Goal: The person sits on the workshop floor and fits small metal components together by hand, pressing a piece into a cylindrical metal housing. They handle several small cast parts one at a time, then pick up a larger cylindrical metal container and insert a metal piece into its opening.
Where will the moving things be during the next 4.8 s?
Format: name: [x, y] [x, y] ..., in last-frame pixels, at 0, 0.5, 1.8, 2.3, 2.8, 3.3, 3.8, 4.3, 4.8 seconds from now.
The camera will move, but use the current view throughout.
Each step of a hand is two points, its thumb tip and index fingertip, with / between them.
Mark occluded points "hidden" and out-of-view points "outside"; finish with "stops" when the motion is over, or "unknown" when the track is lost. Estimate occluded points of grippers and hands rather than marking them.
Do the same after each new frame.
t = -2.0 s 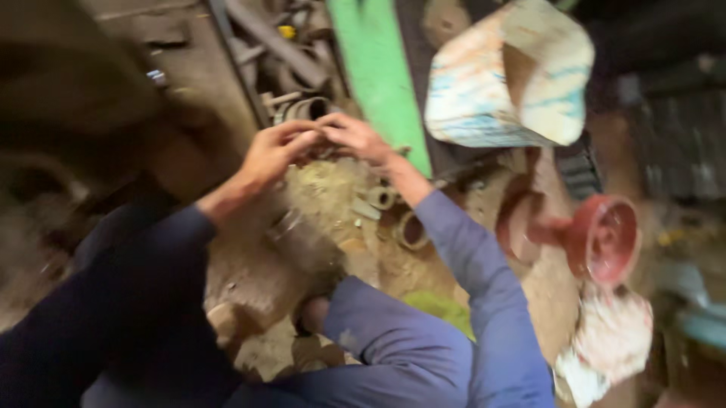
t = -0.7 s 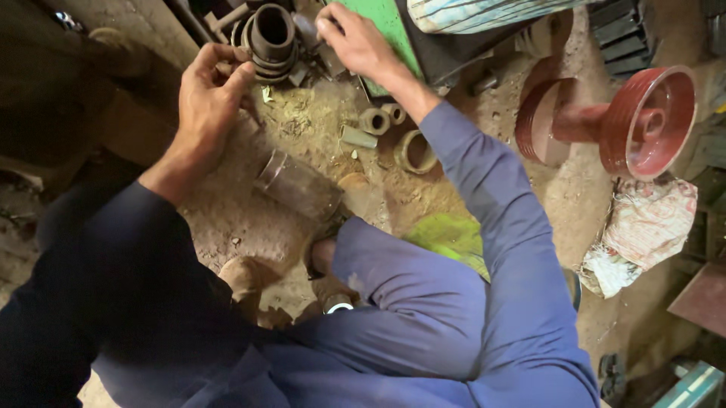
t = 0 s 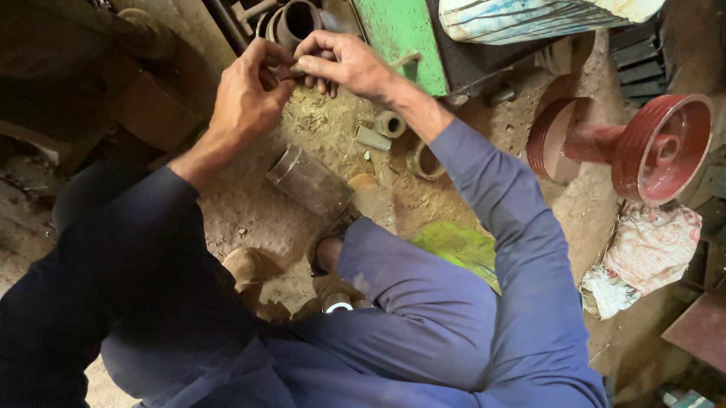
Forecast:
small metal bushing: [270, 73] [282, 63] [265, 72] [268, 67] [281, 69] [269, 64] [279, 72] [272, 78] [271, 75]
short metal pin: [292, 73] [303, 63] [286, 71] [290, 70] [304, 68] [295, 64] [299, 77] [291, 84] [296, 83]
left hand: [289, 85]/[281, 61] [304, 68]/[290, 58] [265, 43]/[282, 73] [285, 65]/[276, 54] [304, 71]/[295, 56] [296, 62]/[283, 50] [299, 68]/[289, 54] [288, 78]/[284, 63] [287, 64]/[281, 66]
right hand: [302, 63]/[300, 63] [307, 67]/[302, 58] [288, 70]/[281, 63] [295, 65]/[290, 63] [309, 67]/[303, 63] [305, 64]/[301, 61] [309, 76]/[305, 73] [300, 85]/[294, 84] [304, 83]/[299, 81]

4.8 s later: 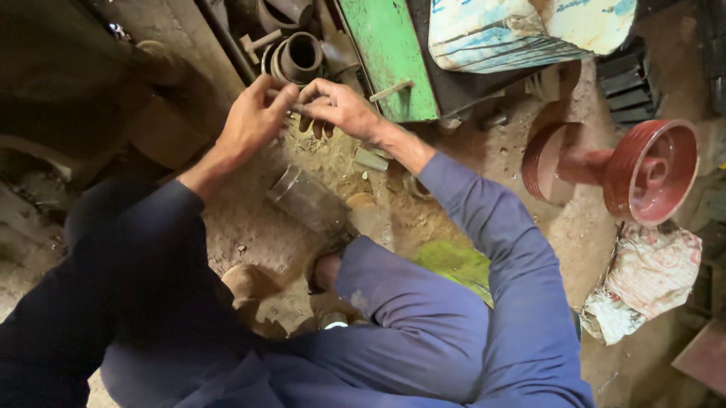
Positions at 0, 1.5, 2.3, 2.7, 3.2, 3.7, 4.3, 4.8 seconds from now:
small metal bushing: [276, 100] [281, 102] [287, 98] [281, 104] [279, 104] [288, 116] [305, 117] [314, 149]
short metal pin: [298, 108] [302, 94] [304, 94] [299, 95] [309, 85] [364, 69] hidden hidden
left hand: [290, 90]/[285, 92] [285, 75]/[291, 102] [283, 78]/[292, 97] [283, 84]/[287, 94] [289, 92]/[284, 105] [306, 116]/[296, 124] [321, 115]/[315, 110] [323, 161]/[312, 151]
right hand: [306, 108]/[302, 105] [313, 91]/[310, 86] [312, 92]/[308, 84] [304, 92]/[298, 84] [315, 76]/[315, 62] [376, 77]/[371, 66] [358, 83]/[355, 82] [333, 169]/[322, 139]

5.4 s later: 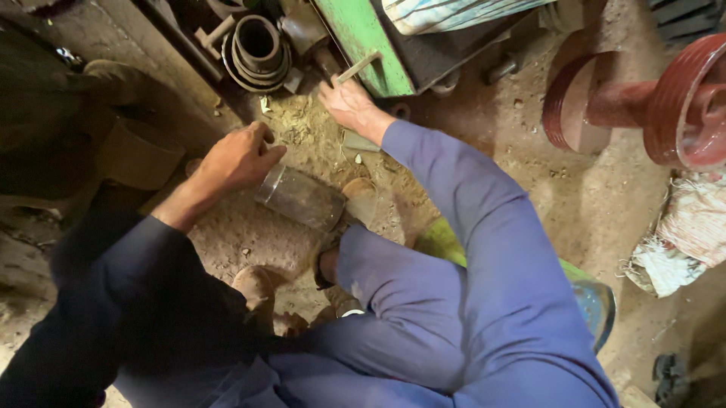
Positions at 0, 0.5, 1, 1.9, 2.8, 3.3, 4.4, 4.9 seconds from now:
small metal bushing: [265, 142] [266, 136] [267, 129] [236, 105] [257, 119] [251, 127] [262, 125] [262, 116]
dark metal bolt: hidden hidden hidden [260, 111] [353, 100] [360, 89] [359, 83] [312, 120]
left hand: [281, 150]/[265, 143] [284, 144]/[268, 138] [282, 138]/[272, 125] [231, 93]/[238, 92] [276, 120]/[268, 121] [274, 126]/[261, 123] [278, 132]/[269, 118] [271, 118]/[269, 108]
right hand: [325, 95]/[308, 77] [329, 90]/[322, 74] [331, 80]/[329, 76] [240, 123]/[236, 92] [349, 106]/[353, 89] [364, 82]/[370, 70] [353, 85]/[361, 76] [318, 130]/[315, 111]

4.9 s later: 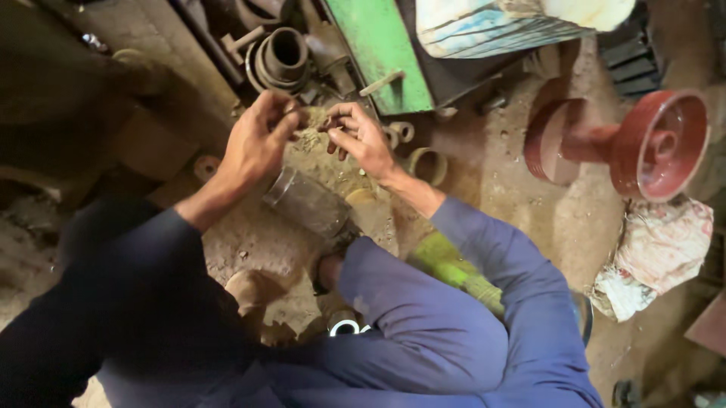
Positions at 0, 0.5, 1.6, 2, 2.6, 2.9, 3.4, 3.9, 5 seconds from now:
small metal bushing: [286, 114] [289, 113] [295, 125] [306, 118] [295, 120] [280, 127] [286, 135] [288, 149] hidden
dark metal bolt: [329, 125] [314, 119] [308, 120] [319, 120] [308, 117] [303, 123] [308, 137] [357, 142] [379, 107]
left hand: [295, 117]/[293, 108] [297, 116]/[298, 104] [298, 137]/[302, 117] [315, 128]/[315, 117] [295, 132]/[300, 120] [289, 131]/[288, 122] [301, 134]/[294, 133] [306, 160]/[291, 143] [305, 180]/[291, 157]
right hand: [334, 134]/[332, 117] [322, 132]/[319, 113] [323, 128]/[311, 108] [329, 126]/[320, 105] [323, 127]/[312, 108] [310, 133]/[307, 113] [316, 144]/[306, 136] [355, 130]/[352, 132] [378, 105]/[377, 110]

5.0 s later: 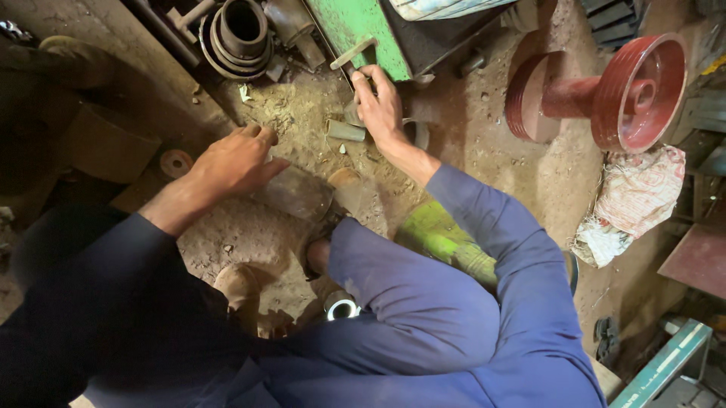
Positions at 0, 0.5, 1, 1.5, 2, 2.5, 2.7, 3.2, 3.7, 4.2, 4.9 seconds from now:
small metal bushing: hidden hidden hidden hidden [273, 132] [272, 130] [270, 127] [270, 130] [262, 120] stops
dark metal bolt: [356, 77] [356, 80] [356, 78] [357, 81] [288, 133] [290, 136] [290, 132] [286, 125] [284, 114] [286, 119] [281, 121]
left hand: [286, 164]/[267, 140] [286, 167]/[269, 145] [287, 168]/[266, 145] [288, 168]/[269, 141] [279, 144]/[271, 128] [282, 142]/[279, 128] [285, 136]/[278, 121] [282, 136]/[277, 129] [277, 125]/[274, 113] [278, 132]/[269, 115] [275, 135]/[266, 113]
right hand: [355, 75]/[354, 80] [357, 77]/[354, 82] [355, 75]/[351, 79] [355, 80]/[351, 86] [301, 136]/[299, 133] [305, 128]/[304, 140] [310, 118]/[303, 135] [288, 125]/[286, 115] [288, 117]/[282, 102] [288, 126]/[292, 124] [287, 134]/[280, 109]

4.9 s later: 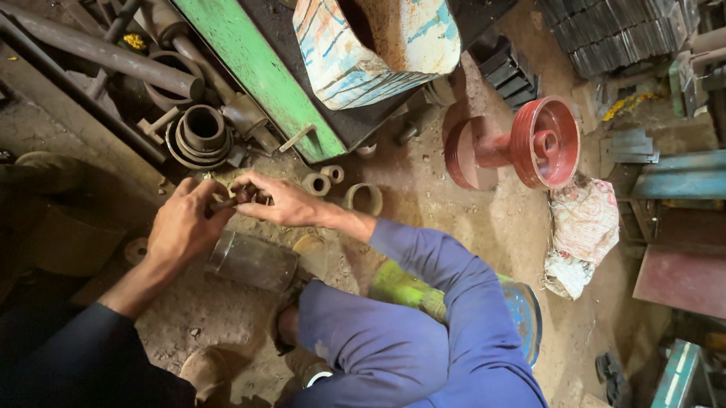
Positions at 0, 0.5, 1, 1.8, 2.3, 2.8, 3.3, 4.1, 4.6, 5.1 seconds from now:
small metal bushing: [216, 203] [218, 199] [222, 201] [243, 185] [239, 165] [237, 166] [238, 166] [240, 178] [212, 195] [209, 194]
dark metal bolt: [236, 199] [239, 196] [238, 196] [258, 177] [260, 167] [257, 166] [259, 165] [251, 181] [233, 199] [235, 195]
left hand: [232, 212]/[223, 195] [236, 206]/[224, 193] [237, 207]/[231, 193] [259, 191]/[254, 182] [251, 177]/[249, 167] [253, 186]/[250, 173] [250, 181]/[248, 168] [243, 192]/[237, 172] [226, 208]/[214, 183] [225, 205]/[216, 180]
right hand: [241, 210]/[235, 190] [242, 198]/[247, 189] [246, 189]/[252, 188] [264, 181]/[263, 174] [263, 177]/[262, 171] [260, 175]/[259, 169] [260, 179]/[255, 159] [247, 193]/[244, 175] [239, 212]/[225, 183] [222, 214]/[209, 175]

